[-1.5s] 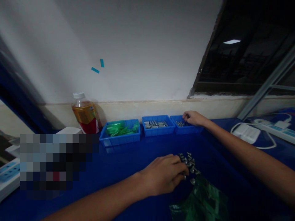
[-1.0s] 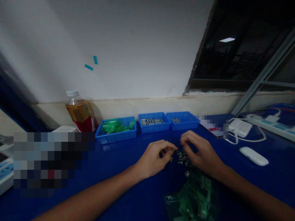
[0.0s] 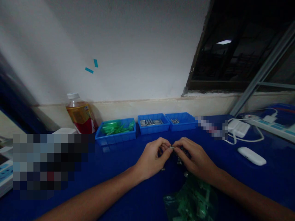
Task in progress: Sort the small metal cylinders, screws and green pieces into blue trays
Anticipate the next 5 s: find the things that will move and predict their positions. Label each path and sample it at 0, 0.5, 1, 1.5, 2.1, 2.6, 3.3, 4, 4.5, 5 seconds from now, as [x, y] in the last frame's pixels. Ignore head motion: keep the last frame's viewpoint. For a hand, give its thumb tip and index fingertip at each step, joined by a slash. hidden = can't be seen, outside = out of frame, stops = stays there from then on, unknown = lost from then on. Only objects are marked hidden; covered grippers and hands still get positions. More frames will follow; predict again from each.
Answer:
small metal screw: [171, 147] [174, 148] [182, 115] hidden hidden hidden hidden hidden hidden hidden
small metal screw: hidden hidden hidden hidden hidden hidden [167, 141] [168, 141] [170, 134] hidden
left hand: [172, 148]/[172, 149] [173, 149]/[171, 158] [177, 181]/[182, 178] [179, 172]/[181, 172] [168, 143]/[166, 142] [168, 143]/[163, 145] [166, 141]/[166, 145] [170, 145]/[169, 144] [169, 143]/[168, 150] [177, 172]/[178, 169]
right hand: [175, 150]/[172, 150] [178, 149]/[178, 151] [183, 116]/[183, 116] [179, 120]/[181, 118] [173, 139]/[172, 138] [168, 148]/[168, 150] [169, 145]/[167, 141] [171, 143]/[170, 147] [174, 135]/[172, 135] [183, 119]/[183, 117]

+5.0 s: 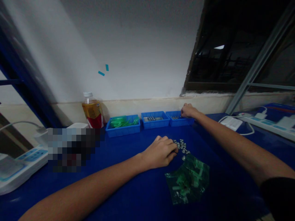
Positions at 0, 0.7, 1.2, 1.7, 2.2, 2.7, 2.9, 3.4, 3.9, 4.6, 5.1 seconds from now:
small metal screw: hidden hidden hidden hidden [170, 137] [170, 137] [176, 122] hidden hidden hidden hidden
left hand: [176, 156]/[177, 155] [177, 156]/[174, 151] [179, 151]/[171, 150] [169, 133]/[168, 144] [170, 140]/[172, 137] [168, 134]/[169, 143] [170, 137]/[172, 142] [172, 144]/[172, 148] [172, 147]/[176, 140] [172, 147]/[174, 142] [171, 145]/[170, 144]
right hand: [182, 117]/[182, 115] [180, 115]/[181, 112] [181, 112]/[183, 113] [171, 141]/[169, 140] [172, 136]/[173, 142] [172, 140]/[169, 140] [179, 123]/[178, 124] [182, 117]/[181, 119] [181, 112]/[182, 116] [174, 133]/[172, 131] [173, 135]/[171, 135]

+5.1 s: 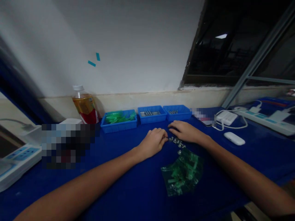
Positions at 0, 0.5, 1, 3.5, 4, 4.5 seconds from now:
small metal screw: hidden [161, 128] [166, 129] [167, 130] [167, 127] [170, 125]
left hand: [168, 140]/[167, 140] [159, 127]/[159, 133] [165, 132]/[166, 131] unknown
right hand: [169, 131]/[167, 130] [162, 131]/[162, 130] [167, 129]/[168, 135] [169, 127]/[170, 134] [169, 127]/[170, 133] [172, 124]/[174, 132]

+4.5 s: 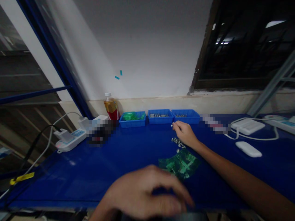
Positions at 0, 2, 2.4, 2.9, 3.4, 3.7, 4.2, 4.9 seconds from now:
small metal screw: hidden hidden hidden hidden [168, 127] [168, 128] [169, 130] [186, 111]
left hand: [187, 213]/[195, 214] [169, 138]/[172, 138] [169, 135]/[172, 134] [167, 129]/[167, 125] [169, 130]/[168, 128] [168, 129]/[167, 130] [170, 132]/[170, 129] [175, 139]/[177, 135]
right hand: [173, 124]/[175, 132] [186, 109]/[188, 110] [186, 110]/[190, 113] [169, 131]/[168, 130] [170, 128]/[169, 130] [170, 130]/[169, 128] [171, 129]/[171, 133] [187, 112]/[187, 113]

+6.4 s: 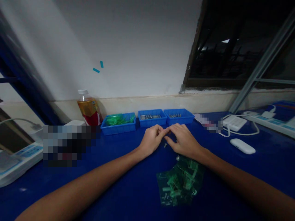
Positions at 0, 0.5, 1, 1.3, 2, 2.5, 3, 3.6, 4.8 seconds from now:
small metal screw: [170, 135] [168, 130] [166, 130] [169, 130] [168, 132] [181, 108] hidden hidden hidden
small metal screw: hidden hidden hidden hidden hidden hidden hidden [166, 132] [168, 126]
left hand: [168, 129]/[164, 134] [169, 133]/[169, 129] [165, 127]/[165, 136] [170, 134]/[169, 129] [167, 129]/[166, 137] [169, 144]/[169, 142] [171, 140]/[170, 141] [165, 128]/[162, 134] [167, 131]/[168, 134]
right hand: [167, 136]/[167, 134] [169, 128]/[171, 135] [168, 133]/[167, 131] [170, 129]/[173, 136] [169, 134]/[169, 133] [182, 109]/[183, 111] unknown

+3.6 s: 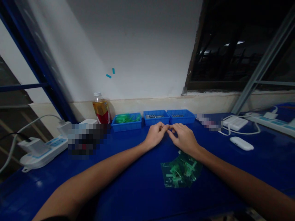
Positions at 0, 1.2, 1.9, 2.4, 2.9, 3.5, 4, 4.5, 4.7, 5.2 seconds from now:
left hand: [168, 125]/[165, 131] [169, 128]/[171, 131] [172, 140]/[175, 140] [171, 132]/[172, 133] [168, 130]/[168, 124] [169, 130]/[170, 129] [168, 125]/[169, 130] [174, 145]/[177, 144] [173, 142]/[174, 144] [174, 138]/[172, 138]
right hand: [168, 131]/[169, 131] [173, 124]/[172, 125] unknown

